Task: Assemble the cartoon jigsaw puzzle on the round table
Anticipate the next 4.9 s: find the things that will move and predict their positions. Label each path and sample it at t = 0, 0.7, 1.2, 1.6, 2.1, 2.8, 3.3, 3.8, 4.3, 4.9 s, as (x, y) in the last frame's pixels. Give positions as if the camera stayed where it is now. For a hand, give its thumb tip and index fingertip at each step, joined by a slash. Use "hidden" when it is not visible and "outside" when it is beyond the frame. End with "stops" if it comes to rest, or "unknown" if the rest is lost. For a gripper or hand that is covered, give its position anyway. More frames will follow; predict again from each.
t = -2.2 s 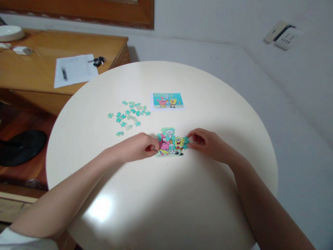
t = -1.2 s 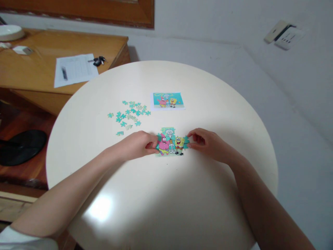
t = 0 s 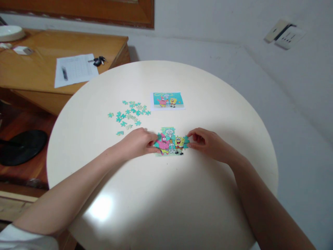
left hand: (160, 151)/(150, 148) (156, 144)/(147, 145) (155, 142)/(147, 145) (154, 140)/(147, 143) (151, 136)/(145, 142) (162, 152)/(154, 138) (160, 144)/(150, 142) (159, 137)/(152, 140) (168, 147)/(155, 137) (158, 135)/(152, 137)

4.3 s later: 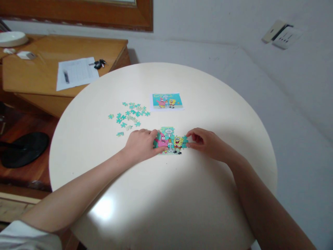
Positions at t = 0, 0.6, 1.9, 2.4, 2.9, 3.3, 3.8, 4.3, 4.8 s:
left hand: (167, 147)/(155, 138) (158, 135)/(152, 138) (162, 138)/(152, 137) (168, 144)/(155, 136) (166, 144)/(155, 137) (160, 137)/(154, 137) (156, 136)/(153, 138) stops
right hand: (188, 143)/(187, 139) (188, 143)/(186, 140) (176, 139)/(178, 136) (172, 147)/(175, 136) (175, 140)/(176, 136) (181, 134)/(176, 136) (171, 142)/(167, 128) (162, 152)/(162, 134) (161, 152)/(162, 136)

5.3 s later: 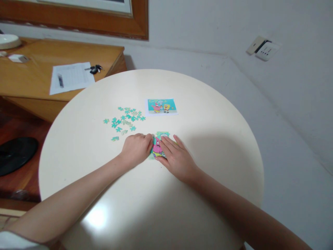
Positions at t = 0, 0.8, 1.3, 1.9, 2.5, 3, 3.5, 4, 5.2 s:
partly assembled cartoon jigsaw puzzle: (165, 147) (165, 148) (165, 148) (165, 148) (165, 149) (164, 151) (163, 150) (165, 140) (164, 138)
left hand: (152, 140)/(148, 142) (151, 140)/(148, 143) (150, 140)/(147, 143) (155, 152)/(162, 154) (155, 150)/(161, 151) (152, 146)/(158, 145) (150, 143)/(157, 138) (148, 141)/(153, 140) (145, 136)/(145, 139)
right hand: (155, 157)/(157, 142) (163, 152)/(159, 150) (172, 149)/(160, 148) (175, 148)/(162, 142) (175, 141)/(167, 137) (174, 142)/(170, 141) (161, 167)/(155, 148) (176, 146)/(170, 134) (184, 141)/(176, 132)

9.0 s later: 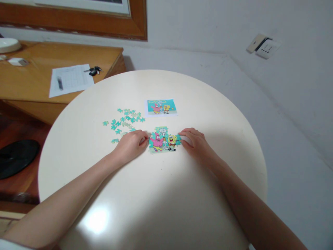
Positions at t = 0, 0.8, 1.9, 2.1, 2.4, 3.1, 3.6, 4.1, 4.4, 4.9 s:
left hand: (145, 140)/(147, 143) (146, 140)/(148, 143) (146, 141)/(148, 144) (146, 140)/(148, 144) (146, 142)/(148, 144) (144, 141)/(146, 144) (121, 119)/(125, 121) (102, 111)/(107, 112) (120, 119)/(125, 115) (138, 127)/(139, 118)

